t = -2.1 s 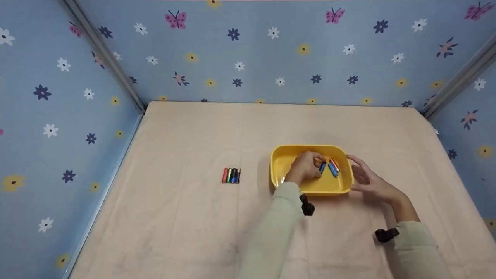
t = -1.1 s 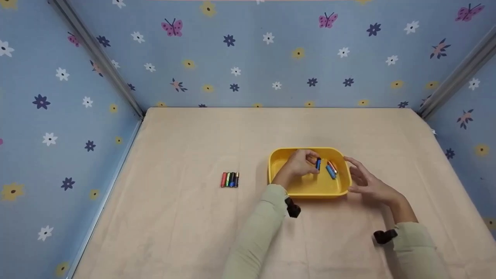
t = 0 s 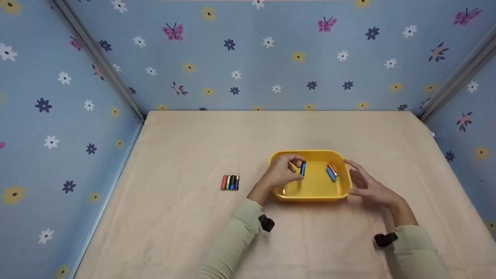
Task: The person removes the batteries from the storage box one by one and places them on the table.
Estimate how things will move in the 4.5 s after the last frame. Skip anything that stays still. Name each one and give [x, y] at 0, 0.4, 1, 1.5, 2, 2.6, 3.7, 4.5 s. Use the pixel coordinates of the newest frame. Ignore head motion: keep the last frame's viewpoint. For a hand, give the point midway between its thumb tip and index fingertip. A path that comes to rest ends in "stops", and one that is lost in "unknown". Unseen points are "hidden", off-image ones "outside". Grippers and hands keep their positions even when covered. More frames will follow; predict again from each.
black and blue battery: [303, 168] [295, 167] [276, 168] [258, 171] [242, 171] [223, 173] [220, 182] [220, 182]
left hand: [299, 166] [291, 165] [271, 166] [254, 168] [238, 169] [220, 170] [215, 178] [214, 178]

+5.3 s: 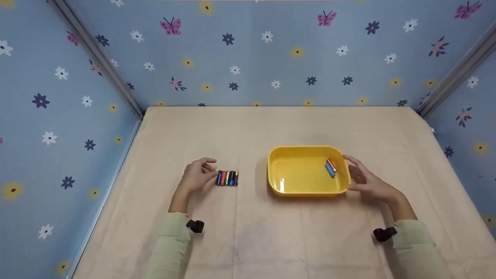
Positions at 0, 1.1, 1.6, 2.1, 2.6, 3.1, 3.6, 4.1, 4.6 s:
left hand: [212, 162] [234, 153] [251, 149] [264, 150] [276, 149] [286, 152] [299, 154] [309, 158] [319, 164]

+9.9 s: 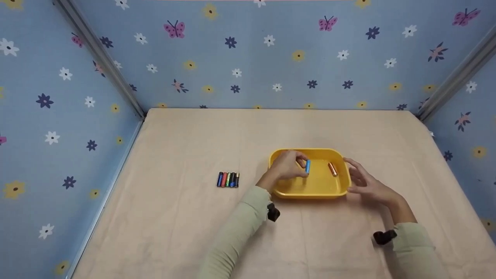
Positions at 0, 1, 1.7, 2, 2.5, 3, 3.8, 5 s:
light blue battery: [308, 167] [284, 161] [253, 159] [240, 160] [223, 161] [217, 163] [216, 176] [216, 178]
left hand: [302, 165] [279, 159] [248, 157] [236, 157] [218, 159] [212, 161] [211, 174] [212, 175]

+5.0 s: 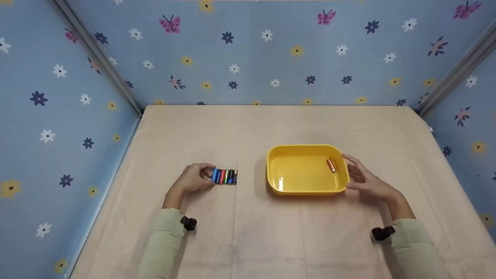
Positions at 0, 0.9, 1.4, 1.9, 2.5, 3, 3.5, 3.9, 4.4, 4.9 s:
left hand: [210, 172] [214, 153] [227, 148] [245, 146] [266, 147] [280, 149] [289, 151] [294, 154] [304, 156] [311, 160]

